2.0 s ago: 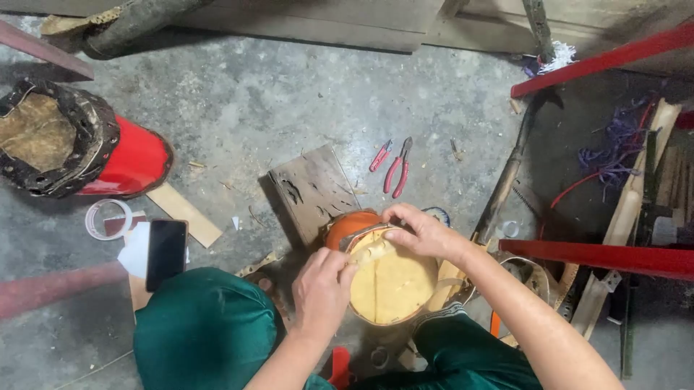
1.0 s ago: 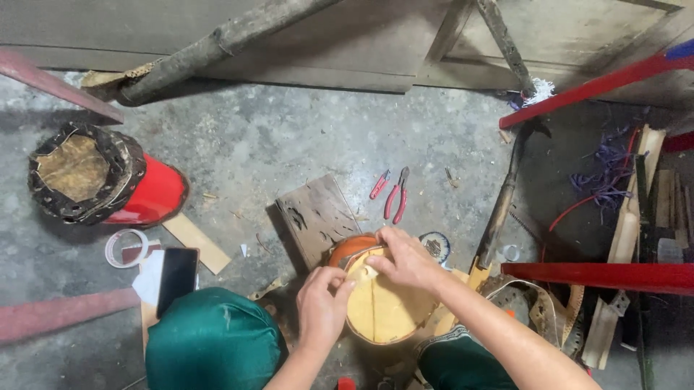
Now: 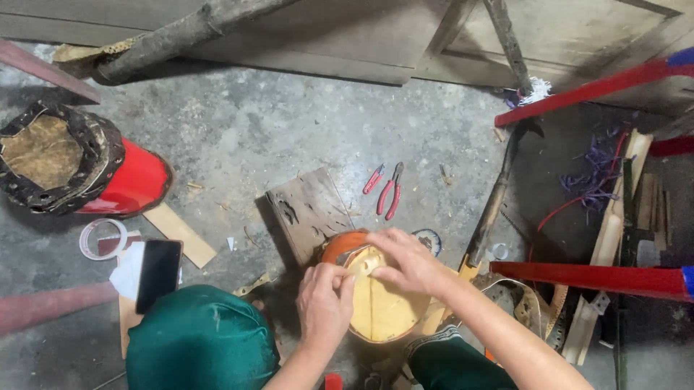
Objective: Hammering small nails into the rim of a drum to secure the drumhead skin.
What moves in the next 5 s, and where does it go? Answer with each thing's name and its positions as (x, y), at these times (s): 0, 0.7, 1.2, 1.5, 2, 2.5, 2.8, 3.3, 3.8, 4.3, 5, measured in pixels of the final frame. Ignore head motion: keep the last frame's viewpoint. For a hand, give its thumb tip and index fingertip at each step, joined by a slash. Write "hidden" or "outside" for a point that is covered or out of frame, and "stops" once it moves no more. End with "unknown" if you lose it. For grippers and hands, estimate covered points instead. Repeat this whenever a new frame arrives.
small orange drum with pale yellow skin: (378, 290) (374, 289) (377, 287) (381, 289) (385, 283) (388, 286) (389, 287) (398, 289) (384, 295) (372, 293) (382, 285)
short translucent hide strip: (364, 268) (356, 269) (357, 272) (361, 268) (370, 259) (373, 263) (372, 267) (381, 268) (371, 268) (349, 270) (360, 258)
small metal nail: hidden hidden hidden hidden hidden hidden hidden (451, 248) (416, 277) (365, 251) (396, 241)
left hand: (350, 280)/(346, 279) (353, 277)/(350, 275) (359, 285)/(354, 272) (357, 282)/(352, 274) (350, 284)/(344, 271) (353, 290)/(345, 277) (354, 293)/(346, 283) (360, 292)/(357, 282) (352, 287)/(349, 279) (350, 286)/(338, 268) (350, 278)/(334, 257)
right hand: (372, 272)/(367, 236) (361, 277)/(363, 256) (364, 277)/(365, 260) (364, 278)/(362, 249) (513, 231)/(513, 219) (424, 246)/(424, 240) (421, 246)/(421, 244) (459, 246)/(454, 244) (422, 275)/(418, 283) (371, 255)/(364, 260) (404, 239)/(396, 243)

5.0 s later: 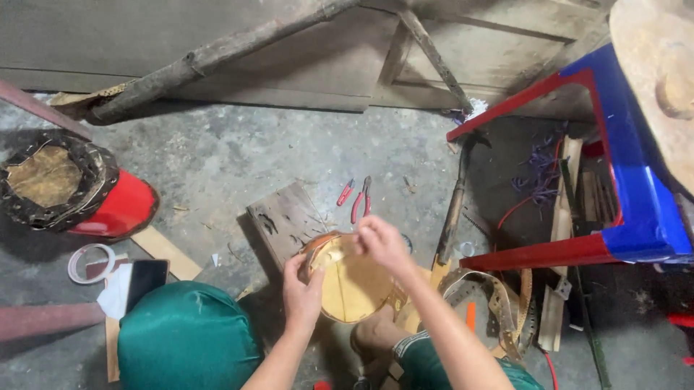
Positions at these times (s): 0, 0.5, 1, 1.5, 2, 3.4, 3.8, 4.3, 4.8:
short translucent hide strip: (329, 255) (320, 254) (346, 250) (345, 250) (333, 245) (335, 245) (339, 242) (340, 249) (341, 243)
small metal nail: (356, 233) (329, 238) (377, 231) (361, 247) (339, 240) hidden hidden hidden hidden
left hand: (321, 273)/(306, 256) (323, 268)/(309, 257) (329, 270)/(321, 254) (336, 260)/(329, 241) (328, 264)/(324, 237) (338, 255)/(336, 252) stops
right hand: (363, 230)/(356, 235) (332, 239)/(326, 242) (386, 229)/(377, 233) (364, 248)/(357, 248) (342, 243)/(340, 244) (334, 246)/(335, 249) (339, 247)/(338, 250) (342, 248)/(334, 242) (347, 243)/(345, 243)

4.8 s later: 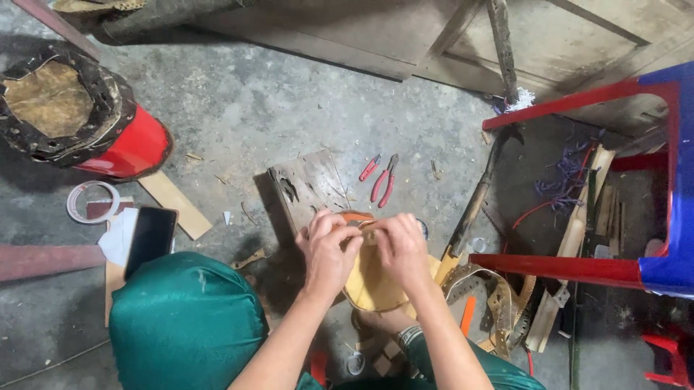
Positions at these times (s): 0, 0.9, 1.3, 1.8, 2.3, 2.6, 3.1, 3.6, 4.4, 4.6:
small orange drum with pale yellow skin: (375, 263) (374, 260) (376, 261) (383, 266) (315, 252) (313, 250) (382, 276) (383, 277) (373, 273) (371, 273)
short translucent hide strip: (364, 229) (360, 226) (355, 230) (374, 237) (309, 223) (311, 221) (375, 244) (381, 245) (361, 243) (358, 241)
claw hammer with dark handle: hidden hidden hidden hidden outside outside outside (592, 377) (404, 293) (391, 282)
left hand: (360, 241)/(359, 236) (358, 243)/(357, 236) (355, 239)/(355, 239) (350, 242)/(351, 238) (285, 228)/(280, 227) (286, 228)/(280, 227) (352, 247)/(355, 245) (356, 248)/(359, 247) (348, 248)/(350, 249) (341, 247)/(347, 246)
right hand: (373, 231)/(372, 230) (358, 231)/(361, 232) (354, 228)/(358, 230) (510, 306)/(511, 292) (416, 378)/(421, 375) outside unknown

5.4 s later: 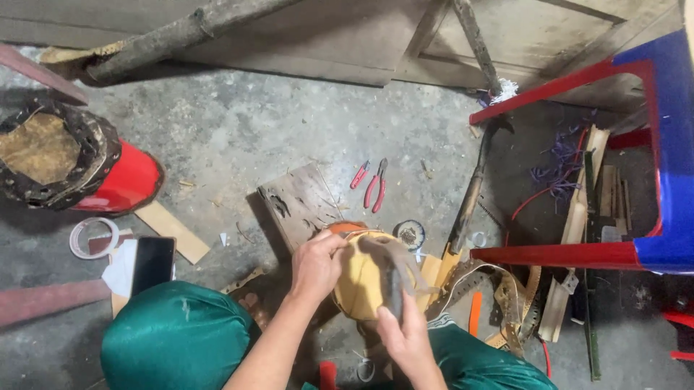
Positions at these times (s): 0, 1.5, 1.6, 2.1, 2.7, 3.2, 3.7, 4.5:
claw hammer with dark handle: (393, 278) (404, 292) (404, 283) (392, 274) (384, 278) (406, 285) (406, 280) (398, 281)
right hand: (384, 314)/(390, 284) (390, 330)/(400, 286) (392, 318)/(398, 284) (383, 308)/(391, 277) (379, 311)/(395, 280) (391, 321)/(391, 305) (396, 313)/(410, 278) (391, 319)/(410, 282)

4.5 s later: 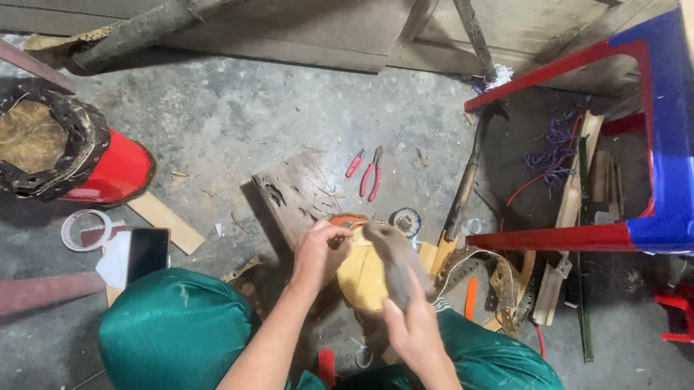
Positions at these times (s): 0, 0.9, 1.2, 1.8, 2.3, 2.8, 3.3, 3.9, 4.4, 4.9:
claw hammer with dark handle: (396, 269) (389, 267) (386, 265) (408, 263) (402, 266) (395, 275) (416, 285) (417, 275) (393, 271) (416, 277)
left hand: (346, 246)/(350, 237) (351, 246)/(350, 240) (353, 246)/(354, 238) (351, 244)/(350, 237) (348, 245)/(353, 231) (350, 243)/(353, 233) (350, 242)/(351, 233) (351, 260)/(353, 229) (354, 251)/(353, 230) (351, 250)/(354, 229)
right hand: (389, 306)/(407, 269) (390, 300)/(400, 270) (385, 301)/(392, 254) (404, 296)/(415, 260) (396, 299)/(400, 266) (387, 307)/(391, 276) (402, 317)/(399, 301) (404, 307)/(416, 267) (387, 303)/(398, 263) (405, 312)/(409, 278)

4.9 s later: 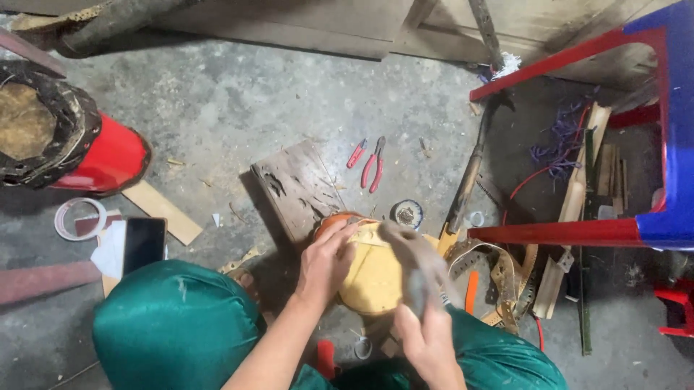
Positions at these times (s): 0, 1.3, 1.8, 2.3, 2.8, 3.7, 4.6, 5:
claw hammer with dark handle: (416, 276) (406, 279) (422, 282) (409, 279) (404, 273) (416, 266) (412, 266) (407, 262)
left hand: (350, 247)/(354, 226) (351, 247)/(358, 224) (356, 242)/(358, 228) (357, 237)/(359, 230) (357, 236)/(361, 233) (360, 242)/(360, 223) (363, 236)/(360, 227) (358, 239)/(361, 229)
right hand: (404, 311)/(409, 277) (384, 310)/(386, 243) (407, 318)/(420, 278) (398, 312)/(400, 283) (395, 309)/(409, 267) (407, 301)/(416, 261) (402, 299)/(415, 261) (402, 293)/(407, 257)

